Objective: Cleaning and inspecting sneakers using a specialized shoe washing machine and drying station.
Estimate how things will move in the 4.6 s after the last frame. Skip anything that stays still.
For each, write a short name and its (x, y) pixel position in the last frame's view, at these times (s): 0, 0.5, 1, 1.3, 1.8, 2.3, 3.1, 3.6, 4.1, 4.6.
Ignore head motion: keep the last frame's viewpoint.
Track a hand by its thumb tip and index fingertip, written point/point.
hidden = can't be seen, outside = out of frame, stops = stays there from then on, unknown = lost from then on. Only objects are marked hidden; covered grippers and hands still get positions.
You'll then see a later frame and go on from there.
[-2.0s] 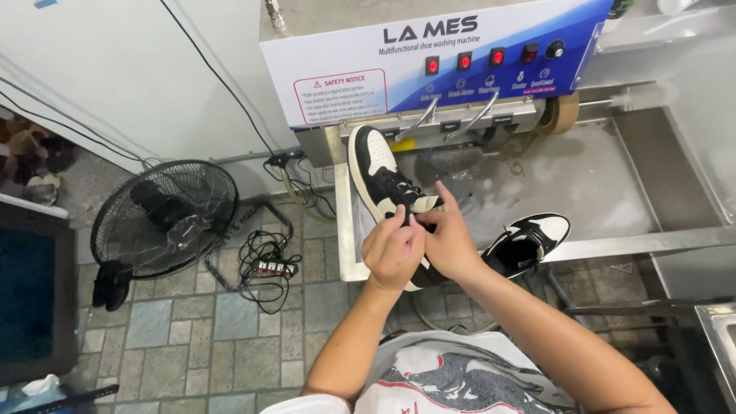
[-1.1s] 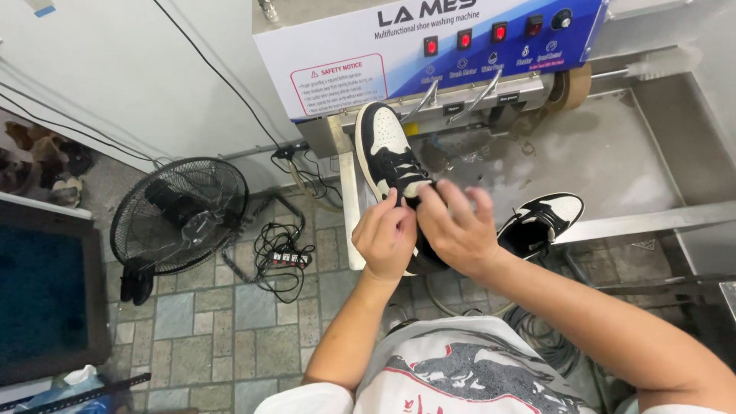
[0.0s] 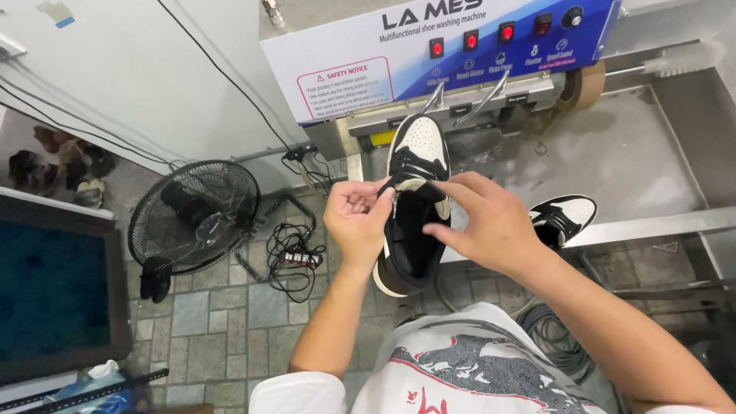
black and white sneaker: (414, 198) (431, 197) (436, 182) (445, 193) (434, 207) (431, 223) (431, 206) (440, 211) (435, 227) (446, 225)
black shoelace: (412, 173) (431, 161) (431, 191) (438, 205) (436, 209) (436, 212) (442, 199) (444, 224) (436, 220) (448, 224)
left hand: (388, 191)/(370, 188) (416, 208)/(396, 165) (402, 212)/(400, 189) (417, 224)/(413, 204) (402, 228)/(406, 205) (401, 231)/(410, 208) (383, 221)/(390, 200) (402, 230)/(410, 213) (405, 227)/(409, 210) (405, 252)/(415, 249)
right hand: (433, 221)/(438, 183) (461, 184)/(460, 176) (452, 192)/(452, 170) (448, 201)/(452, 179) (455, 189)/(463, 181) (453, 187)/(456, 174) (488, 180)/(483, 188) (446, 194)/(454, 209) (443, 203)/(442, 192) (449, 196)/(447, 190)

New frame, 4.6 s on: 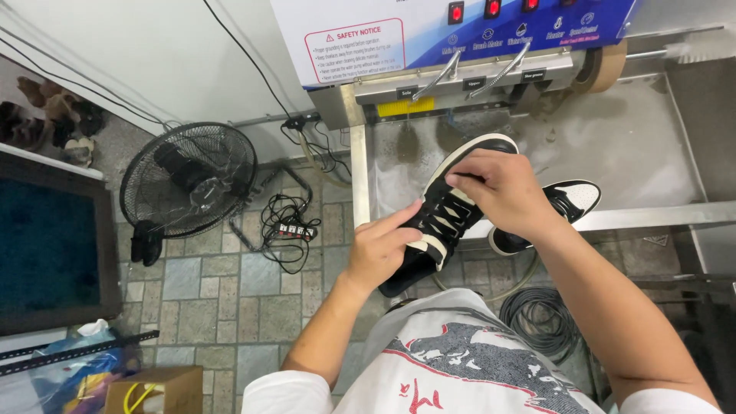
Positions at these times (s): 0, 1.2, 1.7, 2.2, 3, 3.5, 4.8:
black and white sneaker: (446, 212) (440, 228) (436, 228) (448, 206) (444, 204) (450, 207) (502, 201)
black shoelace: (449, 212) (443, 203) (440, 209) (457, 213) (425, 201) (427, 206) (445, 196)
left hand: (402, 237)/(412, 234) (396, 215)/(396, 210) (387, 225)/(391, 231) (432, 248)/(436, 242) (384, 224)/(383, 222) (391, 225)/(383, 205) (379, 147)/(383, 151)
right hand: (452, 182)/(450, 176) (465, 173)/(465, 150) (458, 198)/(456, 185) (460, 194)/(460, 190) (444, 211)/(450, 189) (443, 226)/(449, 206) (532, 216)/(530, 138)

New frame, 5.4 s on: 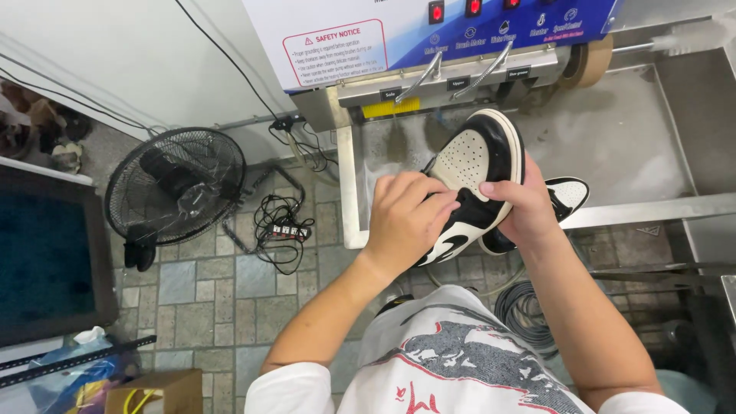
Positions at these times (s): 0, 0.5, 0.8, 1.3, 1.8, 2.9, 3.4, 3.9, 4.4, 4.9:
black and white sneaker: (469, 190) (458, 207) (461, 200) (466, 195) (477, 187) (494, 191) (510, 195) (517, 197) (491, 205) (427, 199)
black shoelace: (437, 213) (435, 224) (439, 212) (440, 210) (446, 189) (466, 204) (470, 227) (479, 230) (470, 222) (444, 210)
left hand: (455, 209)/(453, 196) (441, 224)/(438, 212) (436, 203)/(430, 196) (445, 210)/(440, 200) (453, 223)/(457, 215) (430, 205)/(427, 180) (467, 238)/(463, 219) (475, 261)/(491, 236) (417, 191)/(420, 161) (409, 213)/(423, 163)
right hand: (486, 188)/(481, 138) (468, 195)/(465, 142) (479, 188)/(476, 137) (478, 184)/(475, 129) (495, 186)/(489, 124) (546, 184)/(508, 128) (565, 206)/(519, 129) (592, 203)/(530, 132) (565, 177)/(496, 129) (459, 156)/(458, 126)

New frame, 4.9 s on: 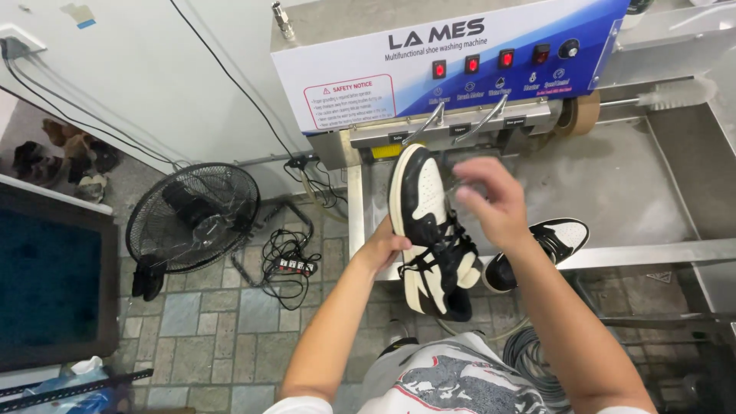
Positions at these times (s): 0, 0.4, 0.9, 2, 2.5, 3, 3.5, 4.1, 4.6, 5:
black and white sneaker: (430, 232) (407, 226) (407, 221) (396, 233) (391, 224) (406, 220) (409, 214) (408, 222) stops
black shoelace: (446, 244) (428, 235) (432, 222) (412, 231) (416, 225) (451, 234) (471, 234) (479, 226) (443, 234) (436, 229)
left hand: (412, 244)/(427, 199) (388, 244)/(396, 200) (395, 248)/(391, 190) (382, 252)/(396, 201) (366, 236)/(378, 192) (401, 248)/(386, 179) (410, 236)/(386, 177) (402, 233)/(394, 187) (398, 260)/(395, 186) (392, 259)/(396, 182)
right hand: (459, 193)/(459, 165) (438, 237)/(439, 232) (442, 215)/(443, 209) (411, 243)/(410, 231) (444, 224)/(442, 207) (470, 260)/(470, 253) (495, 256)/(501, 246) (505, 224)/(512, 214) (446, 231)/(449, 221) (439, 228)/(445, 214)

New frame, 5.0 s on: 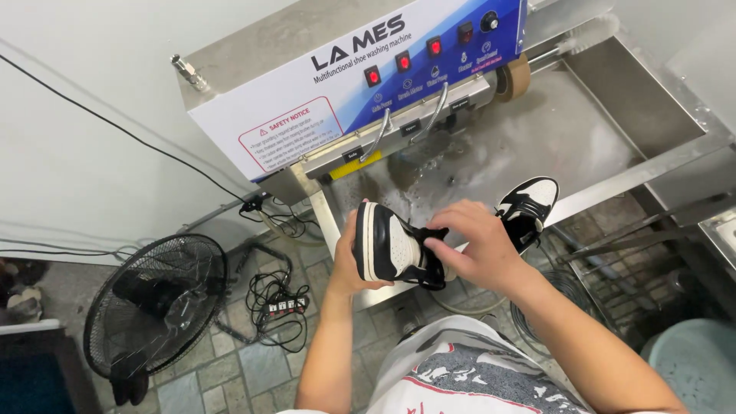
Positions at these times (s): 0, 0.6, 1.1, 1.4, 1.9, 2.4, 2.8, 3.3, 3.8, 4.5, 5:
black and white sneaker: (394, 245) (394, 246) (409, 256) (415, 248) (385, 245) (374, 251) (378, 250) (396, 242) (401, 253) (402, 258) (392, 256)
black shoelace: (429, 241) (423, 252) (440, 260) (443, 244) (431, 240) (421, 251) (427, 265) (430, 240) (432, 252) (434, 259) (426, 246)
left hand: (394, 283)/(369, 204) (394, 284)/(361, 208) (413, 293)/(373, 209) (417, 288)/(375, 207) (386, 286)/(355, 216) (372, 289)/(355, 214) (363, 289)/(356, 217) (390, 279)/(375, 214) (393, 275)/(378, 222) (394, 277)/(384, 233) (397, 291)/(355, 220)
right hand: (432, 239)/(433, 224) (419, 245)/(418, 230) (442, 261)/(441, 254) (452, 255)/(444, 242) (443, 256)/(426, 241) (451, 278)/(441, 270) (445, 293)/(430, 278) (443, 234)/(443, 226) (440, 253)/(436, 245) (437, 260)/(437, 253) (430, 256)/(431, 246)

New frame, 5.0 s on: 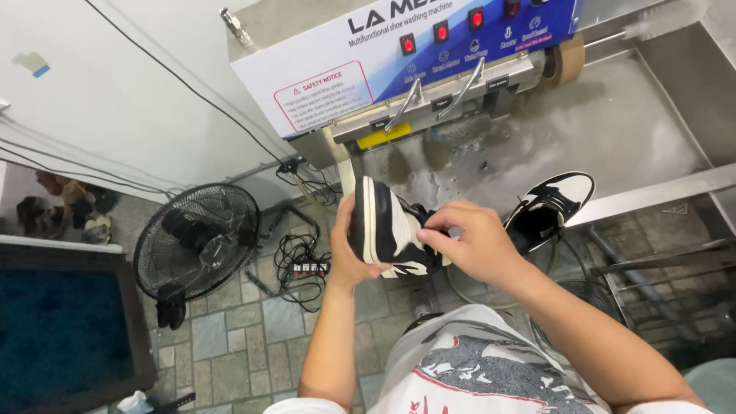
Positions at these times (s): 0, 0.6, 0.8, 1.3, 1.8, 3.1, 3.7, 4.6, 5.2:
black and white sneaker: (391, 230) (382, 219) (378, 214) (396, 225) (394, 231) (366, 224) (386, 225) (422, 244) (401, 225)
black shoelace: (425, 225) (424, 212) (427, 212) (448, 228) (436, 235) (408, 236) (404, 264) (455, 257) (470, 227)
left hand: (388, 264)/(363, 190) (382, 243)/(344, 185) (378, 237)/(344, 185) (389, 240)/(376, 199) (392, 257)/(368, 202) (342, 209)/(362, 183) (370, 260)/(377, 192) (394, 268)/(397, 201) (374, 247)/(404, 203)
right hand: (427, 236)/(431, 226) (455, 233)/(451, 239) (450, 231)/(450, 250) (519, 231)/(501, 254) (474, 274)/(475, 245) (482, 234)/(489, 225) (428, 268)/(424, 258) (483, 243)/(491, 241) (565, 199)/(567, 195)

